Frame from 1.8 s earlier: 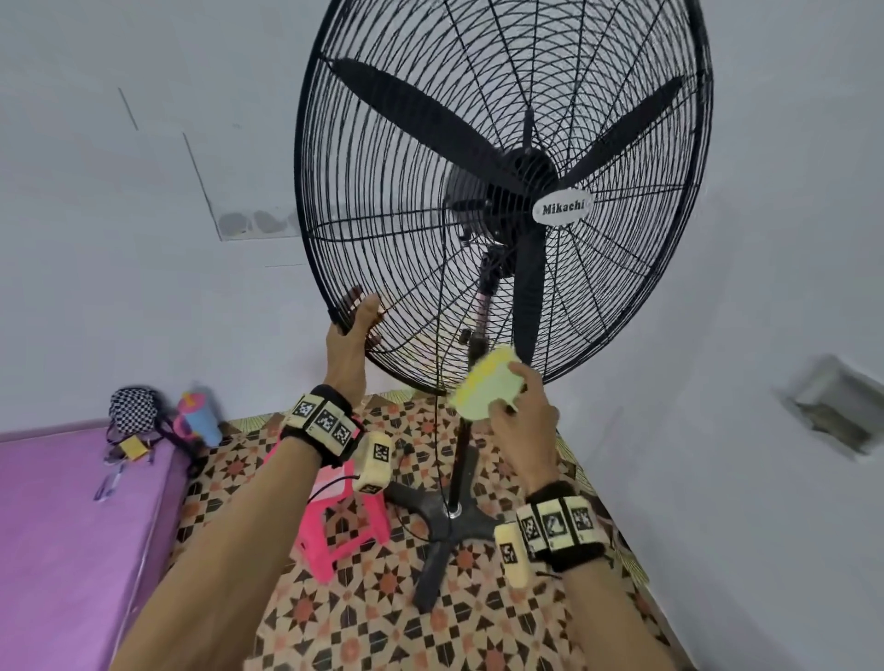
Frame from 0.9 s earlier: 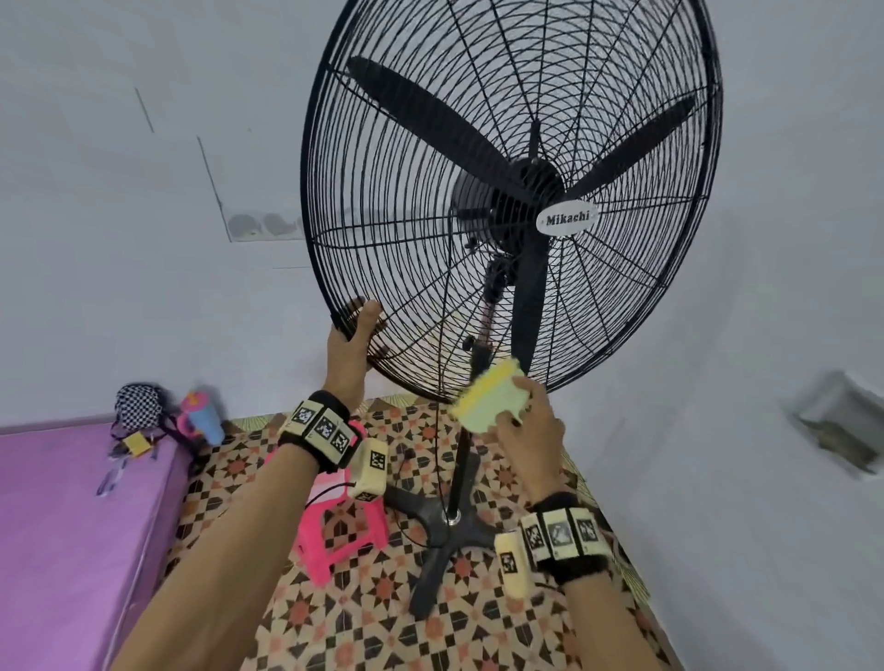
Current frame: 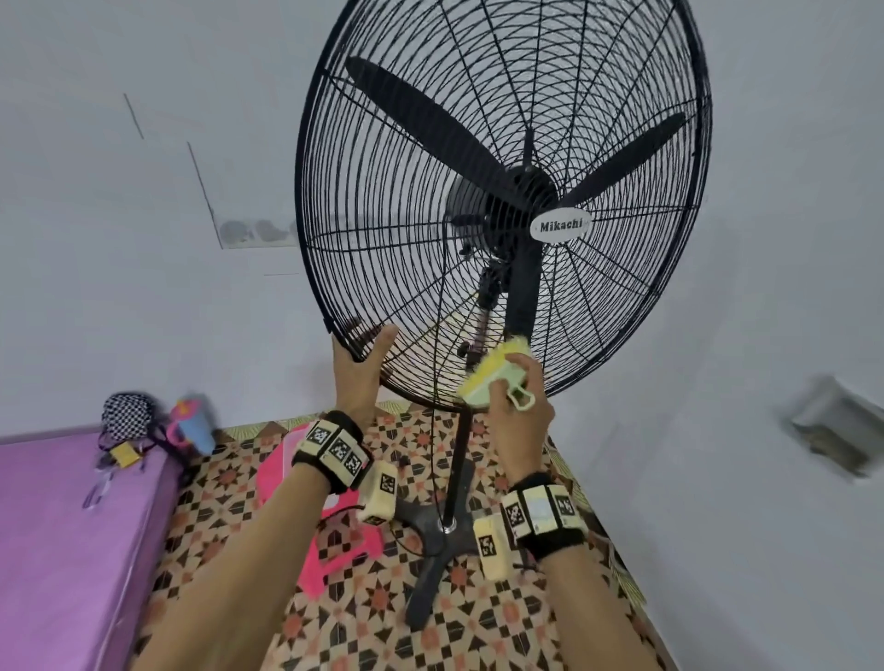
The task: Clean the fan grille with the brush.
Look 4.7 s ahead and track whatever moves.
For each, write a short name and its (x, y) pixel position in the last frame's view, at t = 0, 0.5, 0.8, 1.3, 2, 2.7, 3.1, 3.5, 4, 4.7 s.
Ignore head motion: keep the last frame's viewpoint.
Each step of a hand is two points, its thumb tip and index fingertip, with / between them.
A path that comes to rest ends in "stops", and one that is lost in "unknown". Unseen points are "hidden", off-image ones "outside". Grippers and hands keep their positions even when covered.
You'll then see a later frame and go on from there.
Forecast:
yellow-green hand brush: (495, 374) (464, 347) (477, 362) (477, 340) (478, 323) (486, 294) (495, 300) (513, 284) (522, 273) (515, 260)
left hand: (392, 324)/(358, 316) (368, 306)/(347, 303) (365, 307)/(346, 301) (389, 317)/(336, 319) (387, 317)/(317, 326) (389, 323)/(315, 327) (386, 323)/(316, 323) (385, 323)/(319, 321) (386, 322)/(315, 327) (423, 352)/(335, 346)
right hand: (500, 380)/(503, 359) (470, 353)/(476, 335) (480, 371)/(484, 364) (477, 348)/(484, 339) (484, 333)/(491, 334) (497, 302)/(505, 308) (504, 307)/(514, 309) (521, 291)/(530, 295) (513, 269)/(532, 279) (523, 280)/(539, 244)

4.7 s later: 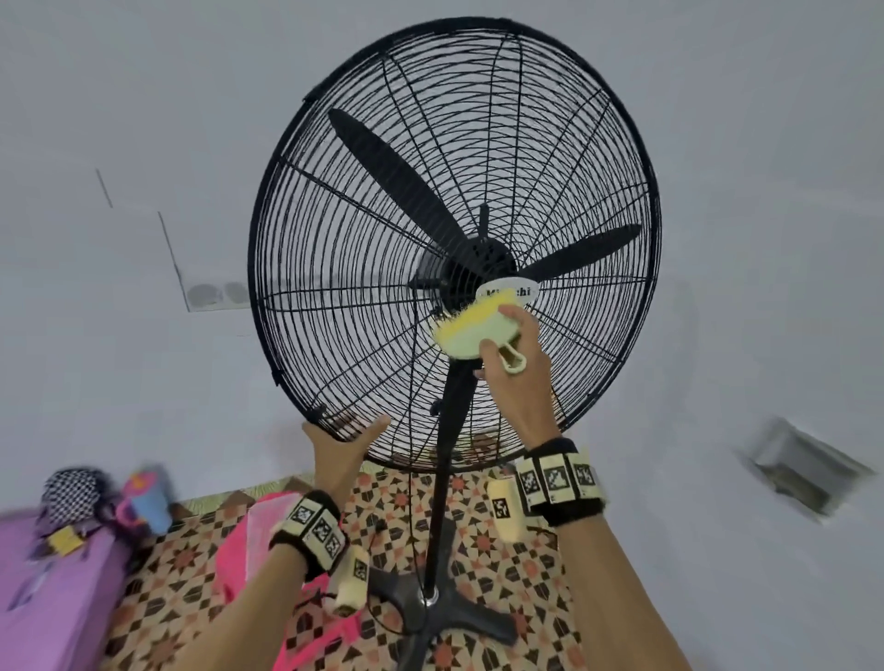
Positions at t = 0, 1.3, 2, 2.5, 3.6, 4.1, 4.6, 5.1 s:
yellow-green hand brush: (477, 327) (512, 329) (500, 334) (471, 384) (439, 444) (433, 456) (438, 443) (410, 492)
right hand: (486, 345)/(498, 311) (516, 350)/(544, 310) (504, 349)/(537, 308) (473, 411)/(500, 370) (452, 463)/(478, 416) (442, 484)/(468, 439) (435, 477)/(467, 438) (409, 522)/(442, 496)

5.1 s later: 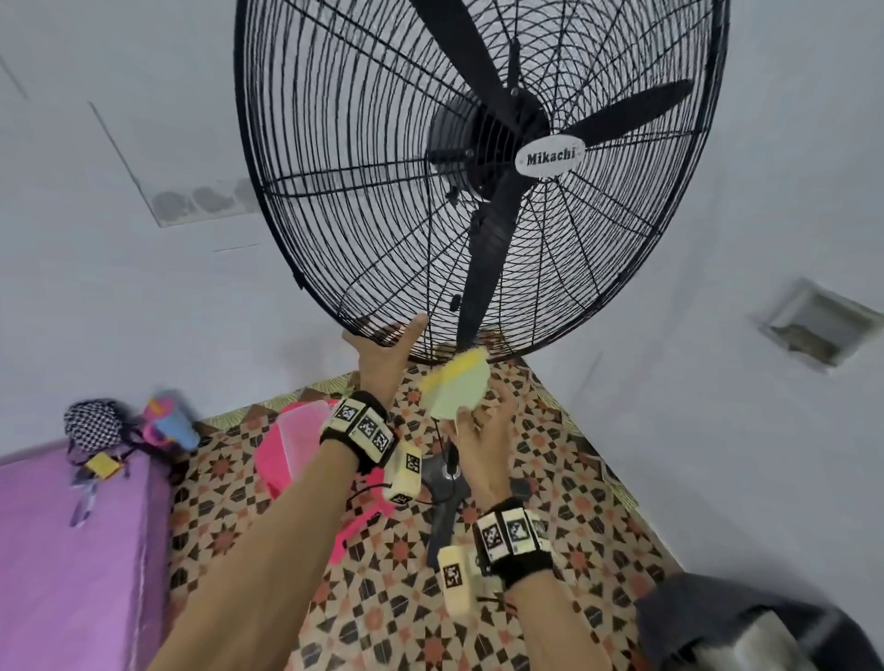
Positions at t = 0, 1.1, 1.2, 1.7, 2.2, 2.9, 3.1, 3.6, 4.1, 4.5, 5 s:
yellow-green hand brush: (456, 383) (443, 400) (450, 385) (537, 391) (492, 388) (522, 369) (461, 387) (482, 370) (488, 368) (481, 362) (499, 339)
left hand: (422, 313)/(339, 332) (425, 324)/(389, 311) (426, 323)/(389, 310) (446, 333)/(401, 324) (447, 335)/(419, 340) (448, 336)/(405, 343) (447, 334)/(407, 335) (451, 335)/(406, 338) (447, 334)/(406, 336) (447, 334)/(404, 335) (439, 336)/(401, 344)
right hand: (460, 410)/(487, 384) (444, 412)/(445, 410) (445, 401)/(449, 397) (523, 409)/(521, 415) (490, 412)/(494, 414) (499, 390)/(497, 398) (465, 415)/(463, 418) (489, 405)/(490, 390) (502, 400)/(502, 375) (496, 387)/(495, 377) (516, 360)/(513, 344)

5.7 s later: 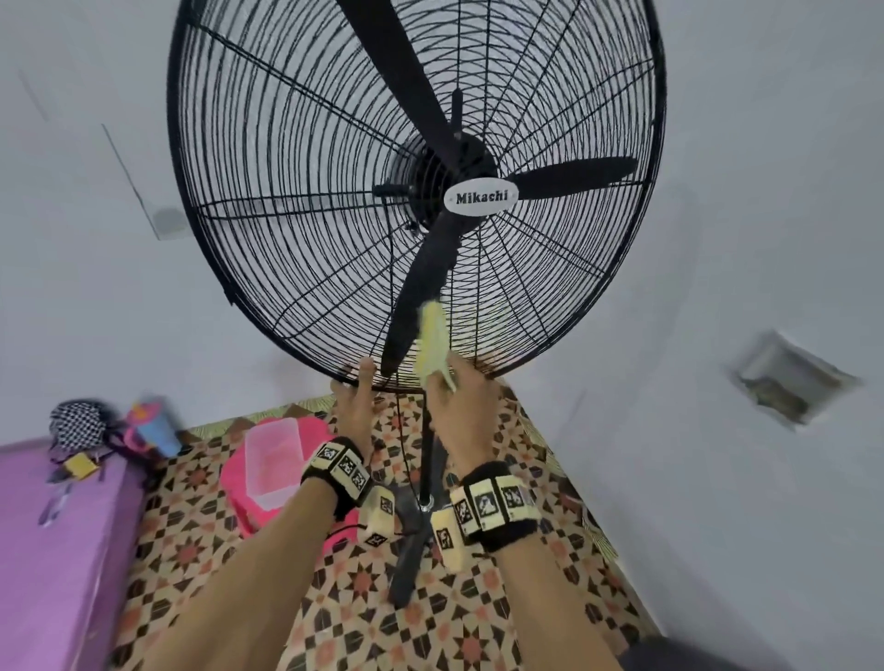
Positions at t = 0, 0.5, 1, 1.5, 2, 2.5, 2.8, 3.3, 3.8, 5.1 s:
yellow-green hand brush: (434, 343) (426, 328) (430, 316) (448, 298) (475, 284) (454, 272) (484, 244) (470, 223) (442, 209) (463, 282)
left hand: (372, 356)/(339, 371) (384, 355)/(353, 384) (383, 355)/(346, 384) (383, 356)/(343, 379) (380, 356)/(343, 379) (380, 354)/(344, 376) (379, 351)/(339, 376) (374, 350)/(337, 372) (372, 350)/(338, 369) (412, 352)/(398, 370)
right hand: (436, 367)/(439, 356) (445, 348)/(448, 335) (446, 336)/(445, 328) (464, 316)/(460, 318) (474, 297)/(479, 290) (451, 296)/(460, 280) (478, 263)/(482, 263) (461, 251)/(469, 242) (445, 237)/(454, 214) (483, 300)/(481, 243)

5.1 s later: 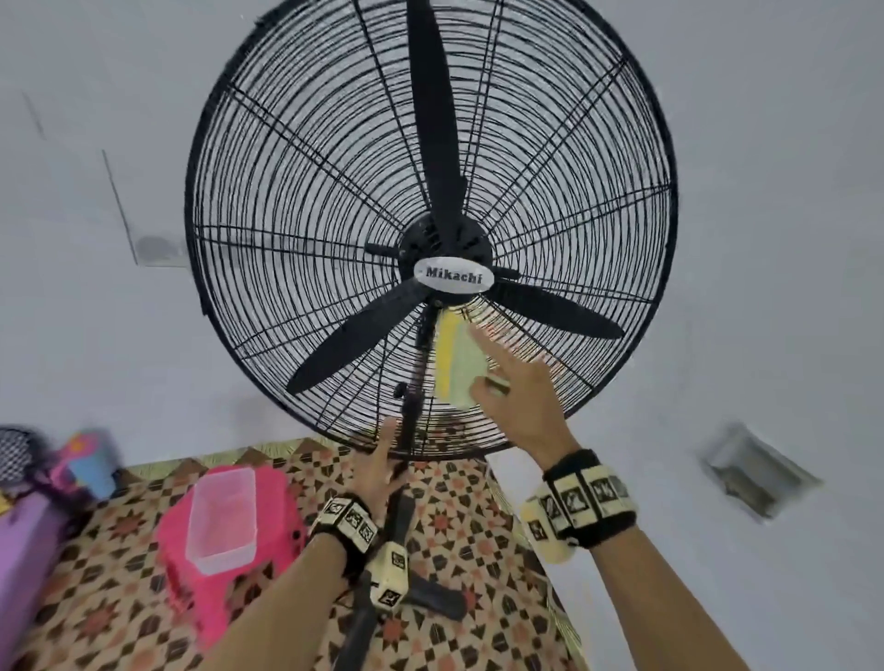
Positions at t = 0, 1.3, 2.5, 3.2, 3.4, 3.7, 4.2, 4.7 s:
yellow-green hand brush: (459, 358) (442, 414) (435, 452) (432, 458) (432, 452) (423, 477) (424, 487) (423, 485)
left hand: (395, 418)/(375, 432) (388, 417)/(388, 428) (391, 424)/(401, 440) (393, 418)/(397, 435) (391, 417)/(388, 432) (391, 415)/(375, 434) (391, 416)/(369, 431) (392, 414)/(387, 435)
right hand: (476, 379)/(479, 322) (458, 425)/(461, 373) (446, 473)/(454, 423) (437, 494)/(449, 442) (439, 483)/(452, 434) (425, 520)/(438, 465) (430, 523)/(448, 486) (419, 503)/(417, 519)

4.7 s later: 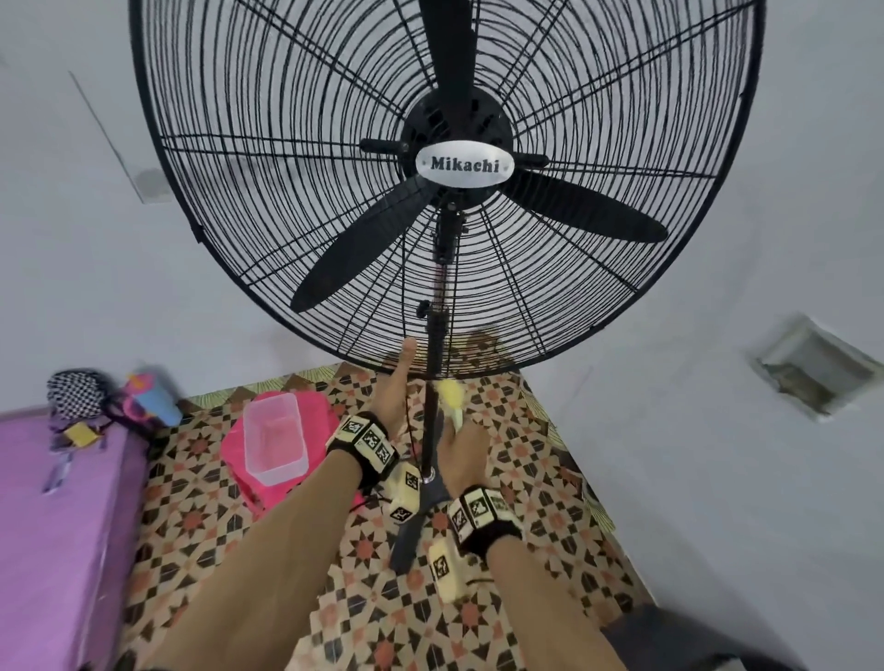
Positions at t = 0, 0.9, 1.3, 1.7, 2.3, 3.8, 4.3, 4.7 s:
yellow-green hand brush: (452, 401) (450, 399) (507, 407) (501, 389) (464, 402) (472, 381) (449, 396) (493, 364)
left hand: (411, 333)/(411, 355) (411, 340)/(404, 349) (414, 338)/(411, 350) (415, 339)/(411, 366) (413, 338)/(407, 356) (437, 344)/(438, 354) (439, 347)/(420, 362) (435, 347)/(421, 356)
right hand: (449, 419)/(449, 433) (445, 416)/(447, 427) (493, 415)/(490, 428) (478, 408)/(484, 419) (454, 428)/(459, 432) (469, 423)/(473, 395) (458, 434)/(465, 401) (478, 396)/(489, 368)

